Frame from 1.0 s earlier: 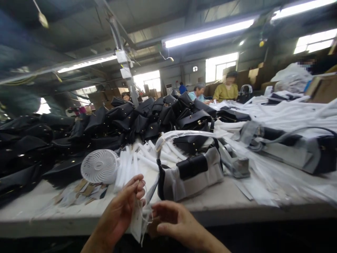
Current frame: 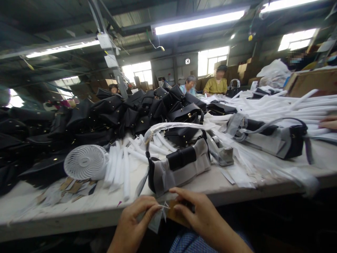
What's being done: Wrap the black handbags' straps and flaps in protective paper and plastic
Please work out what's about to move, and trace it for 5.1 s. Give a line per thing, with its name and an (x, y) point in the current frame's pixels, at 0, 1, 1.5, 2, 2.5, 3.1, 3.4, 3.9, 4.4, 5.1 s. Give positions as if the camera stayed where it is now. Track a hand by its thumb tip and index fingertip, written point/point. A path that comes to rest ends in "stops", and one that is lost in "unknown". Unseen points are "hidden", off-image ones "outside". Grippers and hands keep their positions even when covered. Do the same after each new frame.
paper hang tags on white string: (167, 213) (180, 216) (170, 224) (173, 213) (176, 202) (177, 201) (175, 200) (164, 223) (175, 221) (170, 161)
black handbag wrapped in white paper: (180, 166) (180, 166) (180, 166) (180, 166) (180, 166) (180, 166) (180, 166) (180, 166) (180, 166) (170, 170)
left hand: (159, 208)/(162, 213) (138, 191)/(139, 194) (137, 191)/(142, 191) (147, 193)/(156, 195) (151, 190)/(153, 200) (158, 191)/(162, 200) (156, 182)/(156, 182) (167, 182)/(169, 189) (157, 177)/(160, 182) (152, 145)/(158, 145)
right hand: (177, 207)/(168, 192) (178, 207)/(172, 194) (169, 214)/(161, 201) (159, 232)/(165, 181) (162, 216)/(166, 183) (172, 202)/(174, 175) (175, 202)/(167, 190) (167, 233)/(171, 182) (171, 207)/(164, 204) (150, 145)/(153, 155)

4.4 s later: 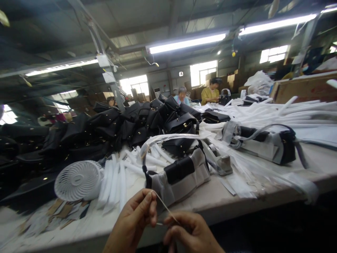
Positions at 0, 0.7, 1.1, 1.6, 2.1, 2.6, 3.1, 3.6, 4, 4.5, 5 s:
paper hang tags on white string: (174, 244) (165, 175) (161, 175) (167, 171) (158, 169) (139, 179) (128, 171) (127, 175) (122, 186) (136, 205) (144, 196)
black handbag wrapped in white paper: (179, 176) (169, 184) (166, 185) (171, 179) stops
left hand: (154, 194)/(157, 199) (148, 159)/(154, 158) (145, 162)/(150, 162) (135, 155)/(140, 150) (125, 165)/(125, 158) (132, 171)/(132, 163) (128, 177)/(125, 165) (131, 179)/(128, 167) (120, 189)/(115, 182) (133, 206)/(130, 199) (128, 192)/(127, 184)
right hand: (170, 227)/(162, 224) (146, 158)/(150, 168) (143, 160)/(146, 169) (149, 156)/(149, 162) (156, 172)/(153, 172) (143, 180)/(136, 179) (132, 172)/(129, 171) (130, 175)/(122, 178) (142, 171)/(137, 172) (153, 169)/(150, 166) (162, 178)/(157, 175)

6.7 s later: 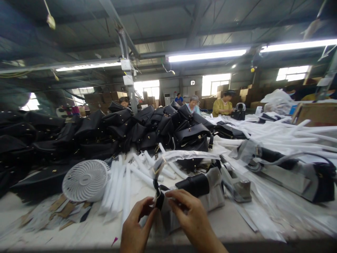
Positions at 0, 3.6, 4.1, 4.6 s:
black handbag wrapped in white paper: (191, 195) hidden hidden (197, 164)
coiled black strap in wrapping: hidden hidden (120, 145) (154, 141)

